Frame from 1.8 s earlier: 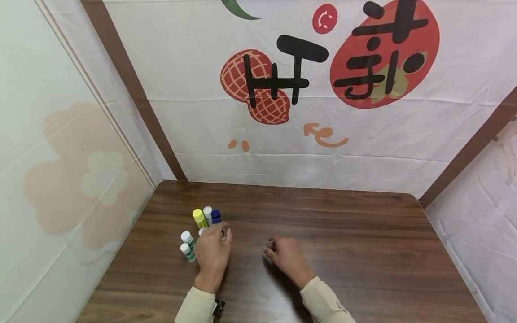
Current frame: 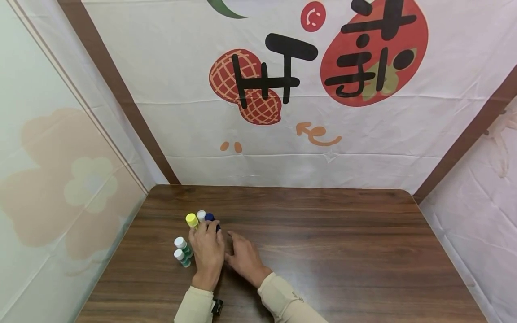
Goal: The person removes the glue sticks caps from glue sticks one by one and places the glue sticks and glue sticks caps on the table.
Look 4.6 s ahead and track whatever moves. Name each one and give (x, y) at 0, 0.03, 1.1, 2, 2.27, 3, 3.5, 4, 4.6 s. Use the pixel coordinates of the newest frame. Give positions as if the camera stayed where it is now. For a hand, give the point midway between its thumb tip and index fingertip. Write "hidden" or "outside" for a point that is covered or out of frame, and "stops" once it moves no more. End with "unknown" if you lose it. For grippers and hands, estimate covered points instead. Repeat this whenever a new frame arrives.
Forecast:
dark blue glue stick: hidden hidden (249, 233) (276, 235) (283, 235) (300, 235) (306, 231) stops
blue glue stick cap: (218, 227) (218, 227) (243, 229) (270, 228) (277, 227) (297, 229) (305, 225) stops
left hand: (209, 226) (209, 226) (235, 226) (262, 225) (269, 224) (286, 226) (293, 222) stops
right hand: (217, 241) (217, 241) (232, 231) (258, 229) (265, 229) (282, 230) (288, 227) stops

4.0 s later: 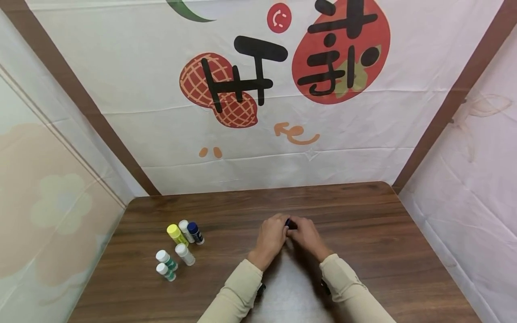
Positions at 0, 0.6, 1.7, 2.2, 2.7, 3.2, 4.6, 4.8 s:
blue glue stick cap: (289, 223) (289, 224) (281, 219) (273, 225) (271, 231) (268, 234) stops
left hand: (278, 221) (277, 223) (273, 216) (265, 223) (261, 231) (257, 234) stops

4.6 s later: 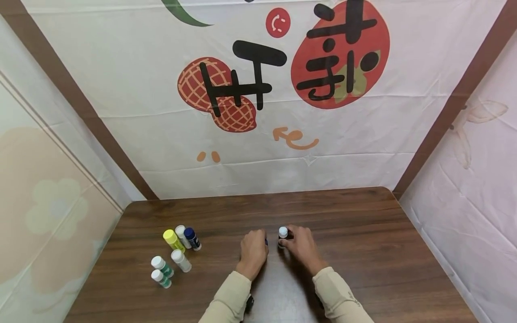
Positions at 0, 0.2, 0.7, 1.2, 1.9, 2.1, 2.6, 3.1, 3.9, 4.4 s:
left hand: (253, 242) (253, 242) (253, 243) (254, 243) (243, 241) (233, 239) (212, 236) (194, 230) (189, 225) (193, 230)

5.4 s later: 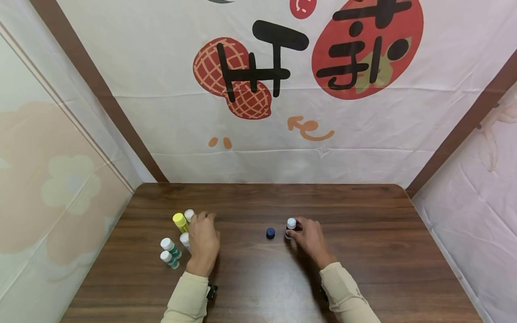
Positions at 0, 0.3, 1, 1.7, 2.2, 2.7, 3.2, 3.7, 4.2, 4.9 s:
dark blue glue stick: hidden hidden (226, 224) (232, 223) (236, 223) (240, 223) (244, 225) (249, 225) (254, 225) (258, 225)
left hand: (203, 221) (205, 221) (215, 218) (220, 216) (224, 216) (227, 217) (231, 218) (236, 217) (241, 218) (243, 215)
right hand: (278, 226) (277, 227) (277, 228) (289, 216) (265, 214) (245, 220) (238, 223) (239, 223) (240, 221) (243, 223)

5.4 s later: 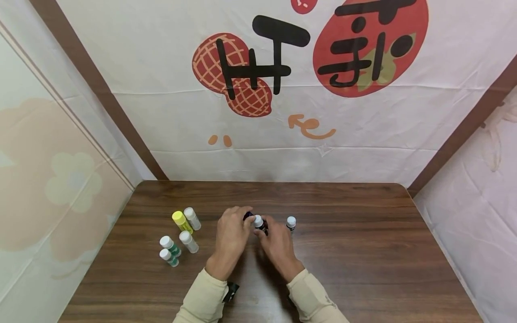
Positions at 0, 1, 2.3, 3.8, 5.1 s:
dark blue glue stick: (260, 225) (273, 233) (293, 239) stops
blue glue stick cap: (248, 215) (248, 225) (262, 240) (265, 245) (265, 246)
left hand: (243, 212) (241, 225) (253, 241) (256, 245) (248, 236)
right hand: (247, 224) (258, 231) (282, 237) stops

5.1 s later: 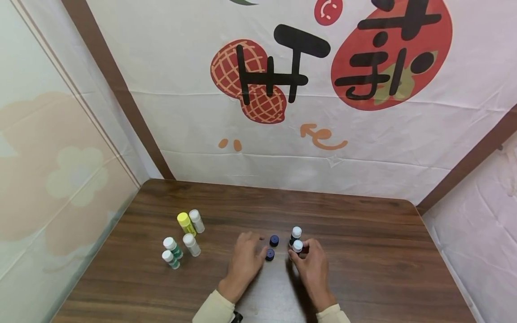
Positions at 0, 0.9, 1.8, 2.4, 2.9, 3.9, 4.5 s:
yellow glue stick: (187, 223) hidden (191, 224) (190, 224) (187, 218) (182, 210) (192, 215)
left hand: (254, 242) (184, 214) (177, 215) (178, 215) (175, 212) (170, 207) (181, 212)

